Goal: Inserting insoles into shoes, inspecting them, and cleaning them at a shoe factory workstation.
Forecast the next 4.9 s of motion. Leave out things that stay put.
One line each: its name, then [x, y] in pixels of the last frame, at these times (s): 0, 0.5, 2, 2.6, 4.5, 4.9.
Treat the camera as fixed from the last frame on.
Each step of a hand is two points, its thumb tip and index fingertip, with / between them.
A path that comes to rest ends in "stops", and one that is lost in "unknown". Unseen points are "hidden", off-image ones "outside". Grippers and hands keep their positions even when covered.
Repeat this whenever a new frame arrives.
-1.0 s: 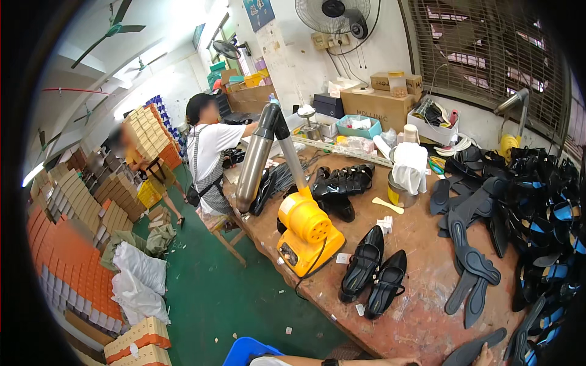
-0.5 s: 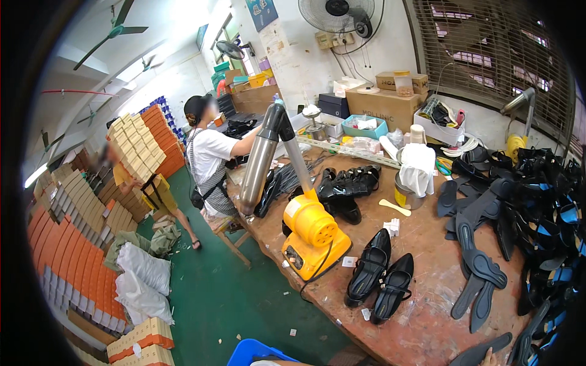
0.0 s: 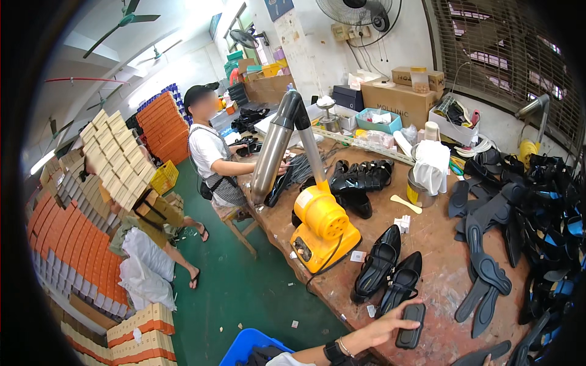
small black handheld device: [410, 326] [391, 293] [290, 273] [232, 225] hidden hidden
left hand: [417, 324]/[423, 302] [386, 280]/[391, 276] [292, 271]/[282, 259] [225, 223]/[215, 225] [396, 299]/[398, 281] [399, 297]/[399, 284]

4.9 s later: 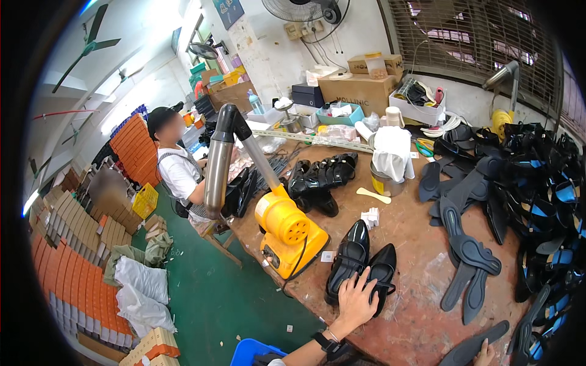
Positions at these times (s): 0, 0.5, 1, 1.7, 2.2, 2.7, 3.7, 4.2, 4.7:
dark grey insole: [473, 346] [479, 338] [479, 338] [482, 336] [469, 346] [474, 347] [479, 357] outside outside
black strap shoe with blue lining: hidden hidden hidden hidden hidden hidden [523, 254] [418, 332] [415, 348]
right hand: [486, 340]/[482, 344] [488, 340]/[486, 341] [486, 341]/[487, 341] [488, 339]/[484, 343] [482, 341]/[475, 343] [488, 342]/[480, 343] [489, 353]/[489, 347] [493, 362]/[481, 350] [502, 360]/[489, 348]

